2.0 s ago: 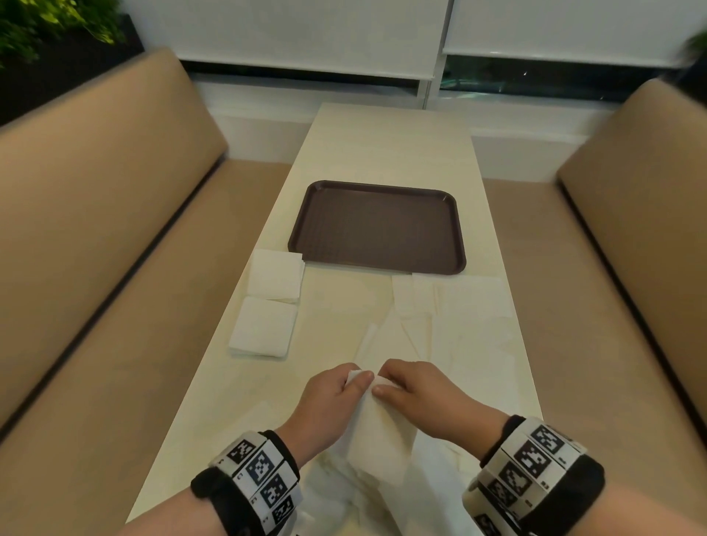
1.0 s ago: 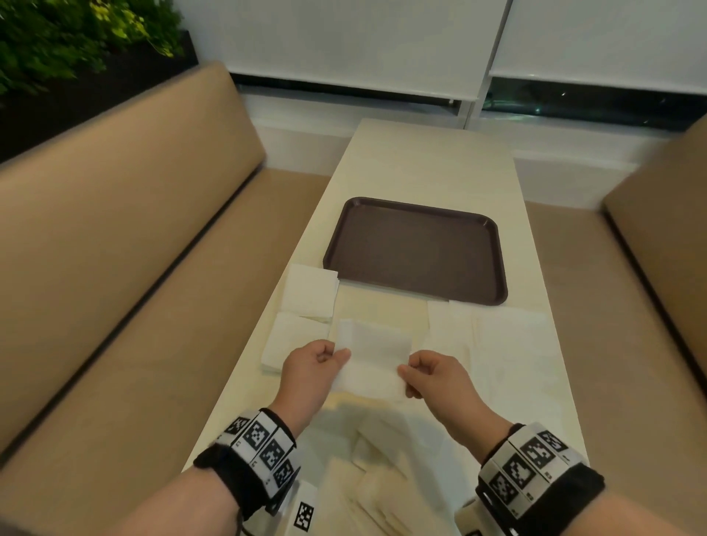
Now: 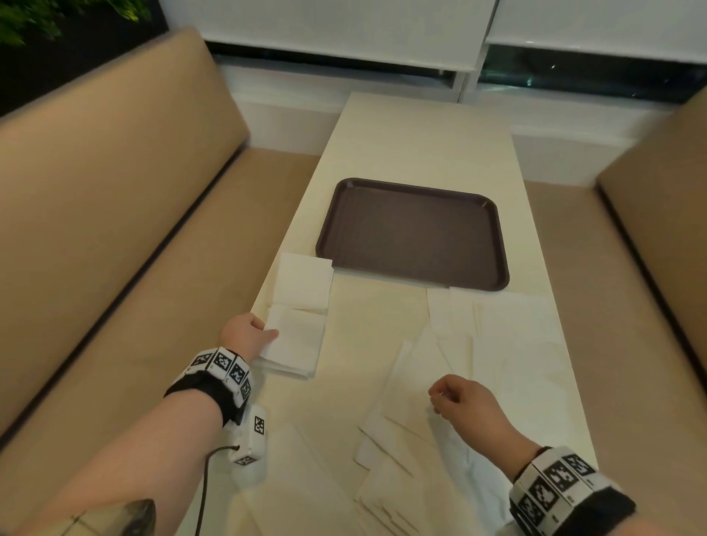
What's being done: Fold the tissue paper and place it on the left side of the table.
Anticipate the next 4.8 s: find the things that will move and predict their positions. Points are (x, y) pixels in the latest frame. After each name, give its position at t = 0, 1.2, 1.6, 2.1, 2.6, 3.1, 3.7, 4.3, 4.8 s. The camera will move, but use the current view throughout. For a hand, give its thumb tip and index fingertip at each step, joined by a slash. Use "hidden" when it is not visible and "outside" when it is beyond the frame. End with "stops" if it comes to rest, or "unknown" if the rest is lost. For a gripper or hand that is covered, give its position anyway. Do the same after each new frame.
white tissue paper: (294, 339) (305, 351) (305, 351) (305, 351) (305, 351) (305, 351) hidden hidden hidden
white tissue paper: hidden (434, 406) (478, 378) (498, 414) (488, 424) (455, 422) (312, 340) (294, 338) (295, 341)
left hand: (274, 331)/(262, 334) (434, 364)/(441, 361) (454, 361)/(467, 352) (461, 372)/(483, 366) (466, 356)/(469, 369) (446, 359)/(454, 368) (294, 328)/(284, 341) (276, 324)/(264, 326) (277, 333)/(265, 331)
right hand: (437, 396)/(431, 400) (486, 388)/(488, 376) (494, 379)/(479, 360) (524, 378)/(513, 382) (524, 396)/(506, 396) (478, 375)/(483, 399) (495, 386)/(485, 406) (470, 424)/(464, 446) (458, 416)/(456, 437)

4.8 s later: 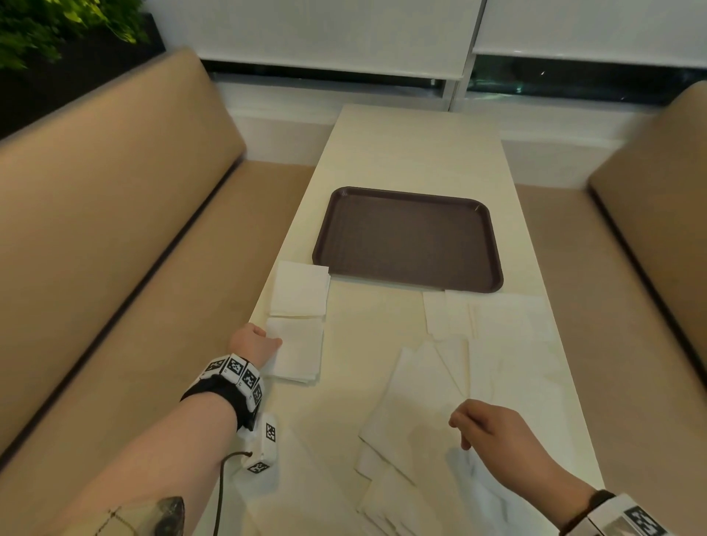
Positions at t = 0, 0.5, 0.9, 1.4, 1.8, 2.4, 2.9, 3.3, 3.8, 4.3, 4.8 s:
white tissue paper: (403, 411) (403, 411) (413, 410) (445, 389) (481, 360) (473, 389) (473, 376) (470, 380) (470, 374) (480, 361) (431, 369)
left hand: (276, 341)/(264, 339) (274, 320)/(257, 317) (386, 399)/(381, 385) (387, 319)/(407, 343) (457, 339)/(466, 344) (451, 347)/(464, 351) (433, 357)/(429, 364) (433, 357)/(433, 364) (432, 359)/(437, 368) (495, 355)/(450, 315) (416, 353)/(432, 353)
right hand: (456, 416)/(453, 437) (458, 409)/(460, 426) (431, 453)/(416, 432) (473, 374)/(470, 389) (509, 354)/(496, 337) (526, 371)/(505, 367) (504, 368)/(513, 393) (518, 363)/(491, 378) (506, 365)/(493, 386) (482, 363)/(476, 388) (512, 377)/(521, 408)

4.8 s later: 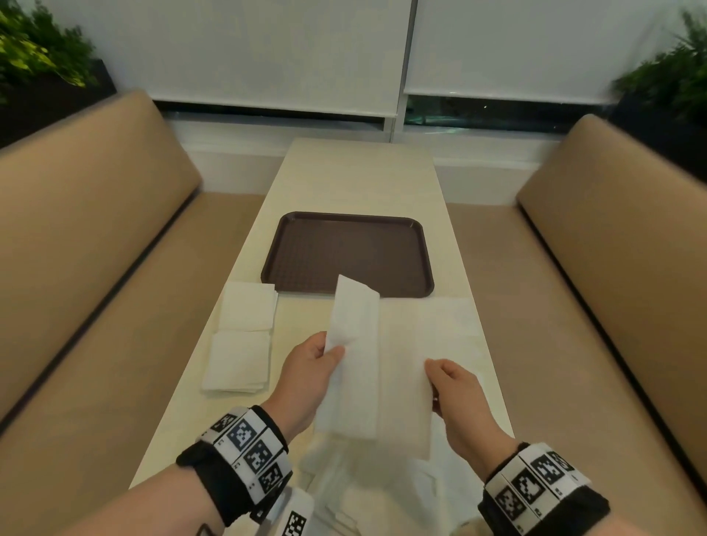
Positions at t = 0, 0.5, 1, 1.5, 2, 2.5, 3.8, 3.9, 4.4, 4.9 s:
white tissue paper: (351, 359) (363, 381) (380, 358) (376, 383) (372, 390) (370, 406) (291, 371) (268, 367) (242, 360) (243, 361)
left hand: (339, 347)/(353, 346) (349, 357)/(360, 352) (351, 346)/(360, 339) (358, 347)/(363, 326) (350, 323)/(364, 330) (370, 356)/(378, 346) (265, 365)/(252, 386) (245, 361)/(224, 375) (221, 354)/(212, 354) (221, 355)/(210, 353)
right hand: (426, 363)/(433, 387) (380, 366)/(368, 374) (396, 350)/(381, 340) (420, 366)/(387, 369) (423, 373)/(393, 386) (372, 354)/(371, 371) (319, 372)/(309, 372) (297, 359)/(295, 360) (264, 352)/(279, 337) (257, 358)/(264, 359)

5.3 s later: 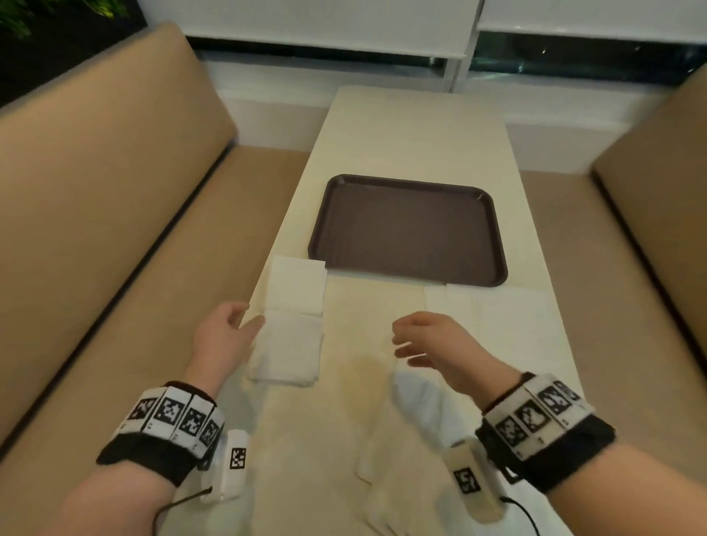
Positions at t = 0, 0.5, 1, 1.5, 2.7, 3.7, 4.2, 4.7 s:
white tissue paper: hidden (323, 533) (389, 446) (484, 402) (510, 461) (403, 423) (448, 391) (444, 425)
left hand: (262, 317)/(251, 308) (301, 501)/(328, 460) (345, 429)/(347, 416) (468, 422)/(467, 396) (501, 402)/(497, 387) (387, 366)/(390, 373) (414, 377)/(417, 375) (399, 379)/(413, 379)
right hand: (395, 330)/(391, 330) (533, 457)/(519, 447) (519, 512)/(506, 490) (514, 397)/(496, 384) (489, 413)/(489, 424) (522, 407)/(513, 416) (468, 382)/(454, 367) (493, 399)/(479, 412)

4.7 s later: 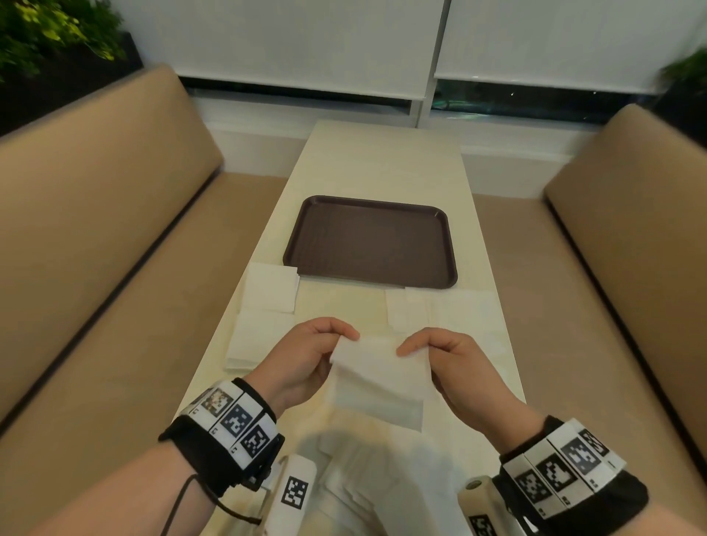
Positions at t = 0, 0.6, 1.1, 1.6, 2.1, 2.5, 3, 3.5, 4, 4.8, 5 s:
white tissue paper: (380, 378) (378, 359) (378, 382) (381, 377) (373, 383) (372, 400) (355, 386) (283, 346) (264, 336) (260, 343) (260, 337)
left hand: (348, 348)/(356, 343) (352, 341)/(357, 339) (354, 339)/(356, 333) (368, 346)/(378, 350) (356, 325)/(369, 342) (365, 339)/(373, 358) (334, 339)/(341, 351) (255, 332)/(254, 338) (242, 328)/(241, 320) (236, 327)/(235, 329) (225, 317)/(224, 318)
right hand: (420, 359)/(401, 360) (407, 337)/(397, 352) (412, 346)/(397, 345) (427, 358)/(406, 362) (421, 364)/(393, 380) (376, 357)/(375, 358) (399, 351)/(402, 369) (313, 349)/(306, 352) (283, 343)/(296, 327) (289, 337)/(292, 338) (308, 314)/(310, 326)

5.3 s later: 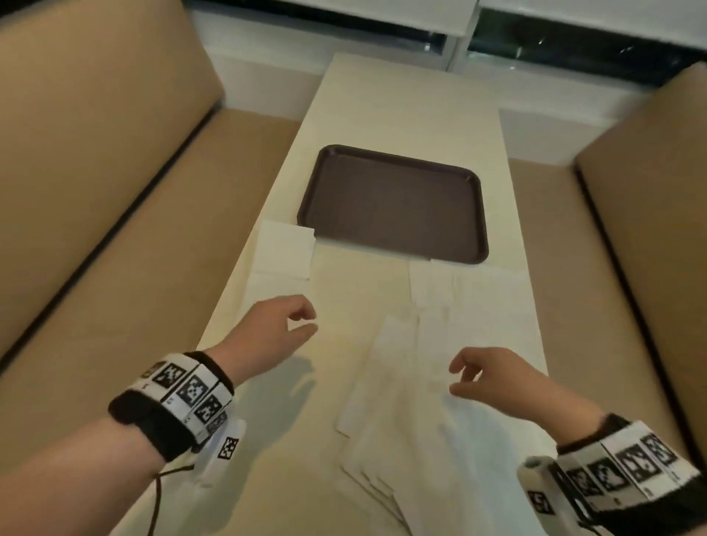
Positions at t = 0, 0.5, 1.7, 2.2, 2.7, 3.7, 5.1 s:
white tissue paper: hidden (439, 408) (416, 360) (449, 352) (455, 332) (427, 370) (275, 310)
left hand: (315, 325)/(313, 321) (436, 382)/(418, 364) (404, 345)/(401, 339) (387, 357)/(384, 346) (424, 323)/(433, 316) (409, 325)/(416, 331) (258, 287)/(251, 289)
right hand: (450, 387)/(450, 374) (464, 445)/(468, 424) (437, 346)/(438, 346) (478, 344)/(489, 363) (483, 331)/(467, 314) (467, 338)/(448, 321) (416, 367)/(414, 383)

